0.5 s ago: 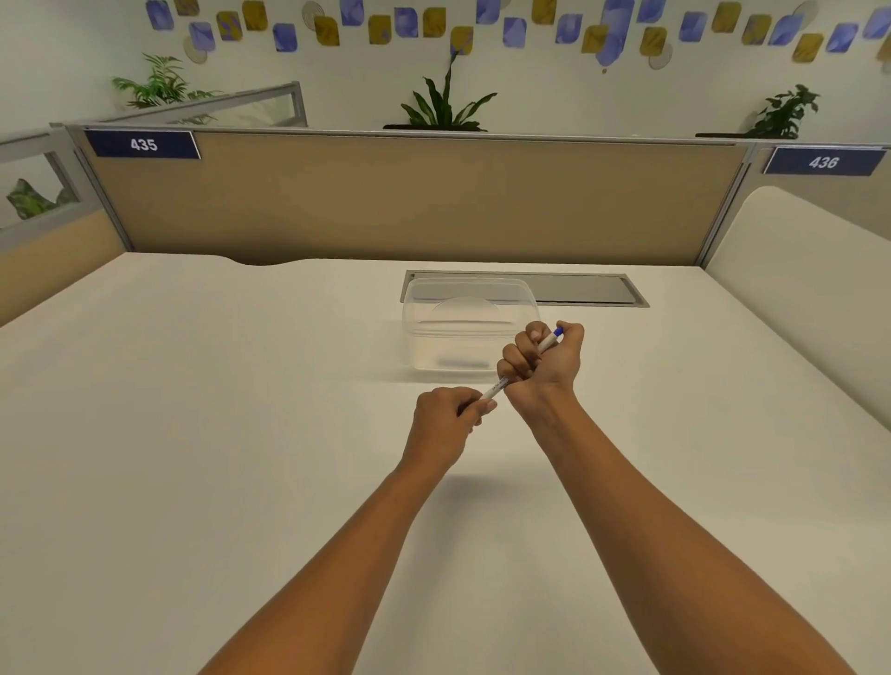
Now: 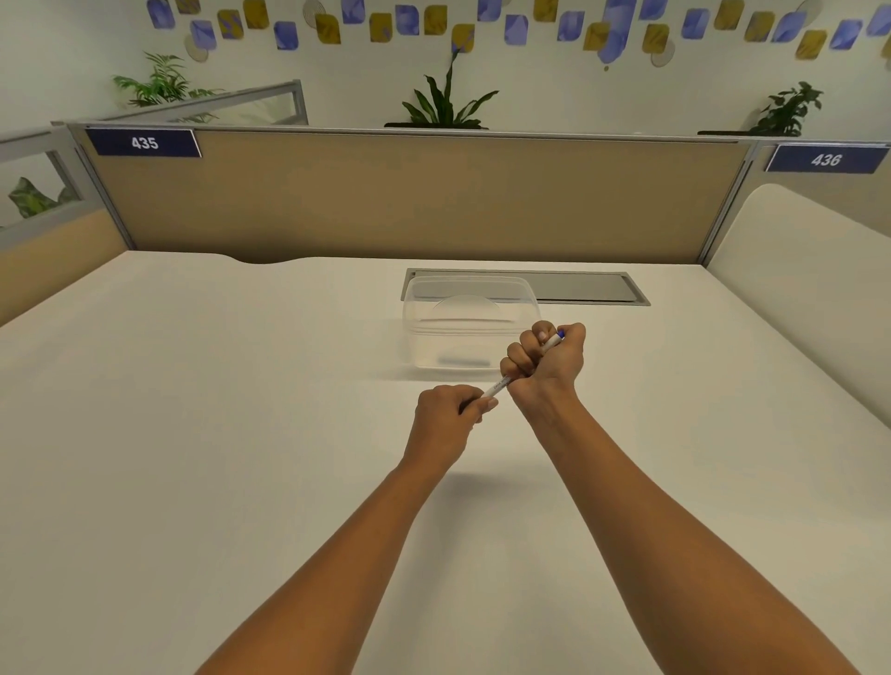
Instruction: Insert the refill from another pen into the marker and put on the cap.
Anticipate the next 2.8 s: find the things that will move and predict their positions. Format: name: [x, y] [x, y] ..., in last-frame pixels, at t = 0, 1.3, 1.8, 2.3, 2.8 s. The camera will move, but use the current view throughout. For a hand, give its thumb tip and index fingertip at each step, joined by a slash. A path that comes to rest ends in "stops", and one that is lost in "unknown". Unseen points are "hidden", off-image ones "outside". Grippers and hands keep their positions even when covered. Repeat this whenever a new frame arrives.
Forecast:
white pen with blue cap: [518, 372] [452, 397] [500, 405] [479, 411] [480, 415]
left hand: [492, 394]/[488, 406] [432, 397]/[421, 357] [424, 435]/[409, 407] [426, 444]/[412, 418] [426, 445]/[412, 419]
right hand: [548, 331]/[542, 347] [499, 417]/[499, 411] [503, 437]/[498, 432] [483, 446]/[483, 440] [484, 433]/[488, 435]

